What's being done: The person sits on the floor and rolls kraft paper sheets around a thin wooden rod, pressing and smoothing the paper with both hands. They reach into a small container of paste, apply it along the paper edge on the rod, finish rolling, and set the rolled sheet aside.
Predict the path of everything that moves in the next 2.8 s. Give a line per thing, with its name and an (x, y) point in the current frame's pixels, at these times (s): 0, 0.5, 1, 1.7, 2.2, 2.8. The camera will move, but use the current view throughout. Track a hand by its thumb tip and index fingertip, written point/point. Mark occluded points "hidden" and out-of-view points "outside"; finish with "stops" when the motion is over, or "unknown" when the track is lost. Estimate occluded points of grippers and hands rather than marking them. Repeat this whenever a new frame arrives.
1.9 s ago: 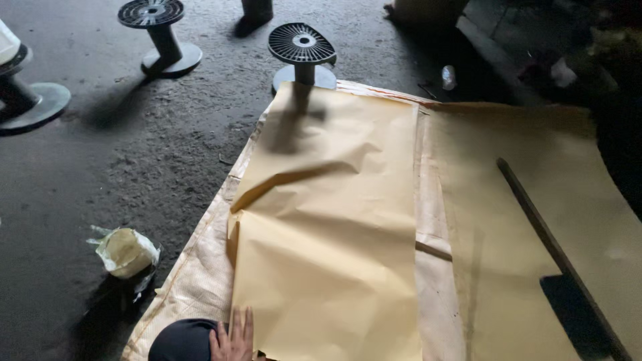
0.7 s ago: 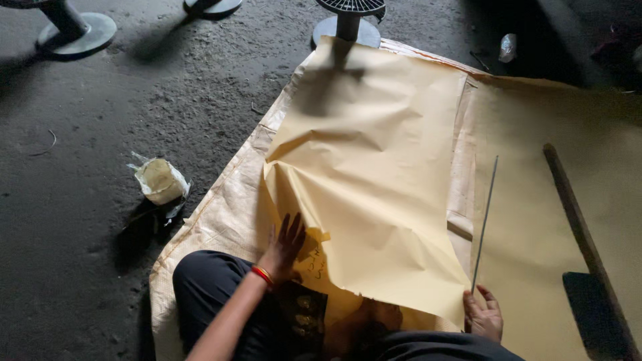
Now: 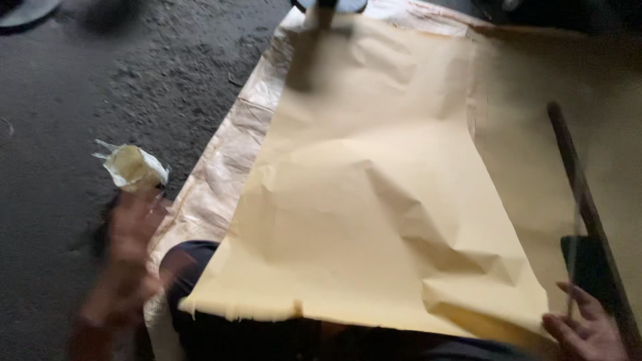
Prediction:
kraft paper sheet: (371, 175) (360, 188) (369, 224) (356, 205) (361, 156) (361, 155)
thin rod: (576, 241) outside (432, 178) (329, 234) (335, 233) (342, 232)
left hand: (182, 252)/(181, 234) (331, 301)/(335, 297) outside/(297, 359) (293, 273)/(294, 271) (366, 85)/(364, 89) (299, 212)/(310, 200)
right hand: (547, 315)/(564, 291) (629, 315)/(617, 316) (439, 186)/(428, 179) (408, 235)/(405, 225) (439, 277)/(433, 278) (386, 280)/(402, 252)

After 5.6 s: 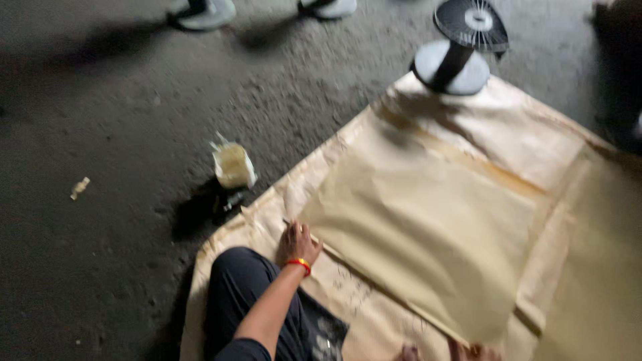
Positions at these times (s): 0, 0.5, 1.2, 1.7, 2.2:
kraft paper sheet: (421, 231) (419, 228) (406, 226) (418, 234) (416, 229)
thin rod: (386, 291) (380, 295) (360, 291) (379, 302) (374, 295)
left hand: (324, 238)/(307, 223) (324, 244)/(299, 221) (345, 287)/(349, 277) (306, 245)/(308, 240) (329, 261)/(317, 238)
right hand: (447, 331)/(470, 341) (449, 345)/(469, 354) (373, 296)/(375, 288) (432, 342)/(447, 351) (436, 353)/(456, 342)

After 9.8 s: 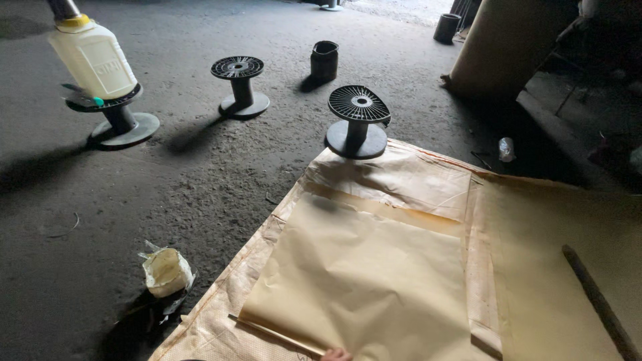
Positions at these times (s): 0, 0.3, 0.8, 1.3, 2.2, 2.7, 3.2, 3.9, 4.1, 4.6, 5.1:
kraft paper sheet: (361, 281) (363, 282) (365, 290) (364, 292) (363, 292) (360, 296) (364, 292) (365, 280) (365, 281) (360, 276) (366, 302)
thin rod: (326, 354) outside outside outside outside outside outside outside outside (342, 352) outside
left hand: (363, 354)/(360, 348) (335, 354)/(334, 350) (262, 339)/(256, 333) (297, 357)/(292, 352) (271, 360)/(259, 349) (259, 359)/(254, 356) (272, 358)/(258, 338) (293, 333)/(267, 309) (299, 321)/(277, 297) (349, 358)/(347, 348) outside

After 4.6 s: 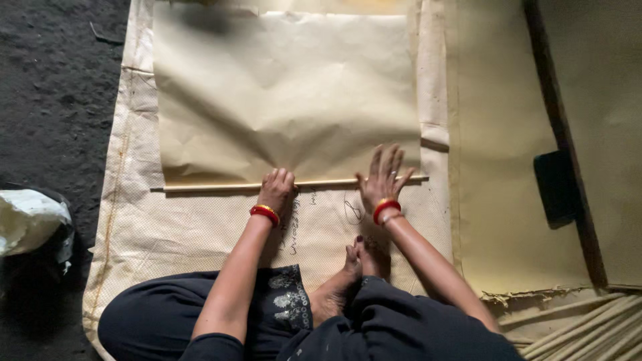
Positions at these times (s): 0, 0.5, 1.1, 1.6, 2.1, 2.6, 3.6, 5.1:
kraft paper sheet: (287, 100) (302, 128) (297, 122) (300, 142) (300, 131) (294, 161) (289, 167) (310, 182)
thin rod: (290, 185) (307, 218) (301, 203) (300, 229) (299, 201) (290, 229) (286, 211) (309, 205)
left hand: (299, 184)/(294, 177) (307, 217)/(303, 210) (304, 201)/(293, 193) (303, 220)/(295, 209) (305, 196)/(295, 188) (300, 226)/(290, 217) (290, 210)/(280, 202) (291, 201)/(280, 182)
right hand: (348, 170)/(374, 139) (321, 206)/(338, 179) (315, 144)/(344, 120) (319, 201)/(345, 179) (314, 142)/(344, 120) (323, 189)/(349, 168) (378, 166)/(403, 146) (314, 183)/(336, 161)

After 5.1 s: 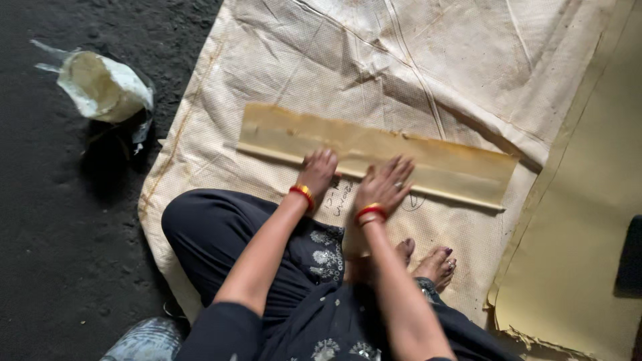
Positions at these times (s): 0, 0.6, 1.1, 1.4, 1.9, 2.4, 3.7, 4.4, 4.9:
kraft paper sheet: (373, 153) (372, 169) (369, 167) (369, 168) (373, 166) (375, 162) (364, 156) (373, 173) (381, 149)
thin rod: (363, 175) (361, 188) (363, 187) (363, 189) (367, 184) (373, 169) (358, 155) (373, 173) (380, 149)
left hand: (347, 165)/(343, 143) (345, 166)/(333, 158) (338, 163)/(331, 150) (337, 156)/(339, 148) (336, 163)/(329, 143) (351, 162)/(348, 148) (357, 160)/(350, 144) (370, 133)/(360, 95) (381, 110)/(370, 77)
right hand: (377, 156)/(408, 141) (363, 172)/(392, 157) (361, 172)/(388, 157) (361, 172)/(387, 157) (364, 161)/(396, 145) (370, 113)/(402, 97) (439, 141)/(475, 135) (368, 135)/(401, 121) (386, 92)/(427, 83)

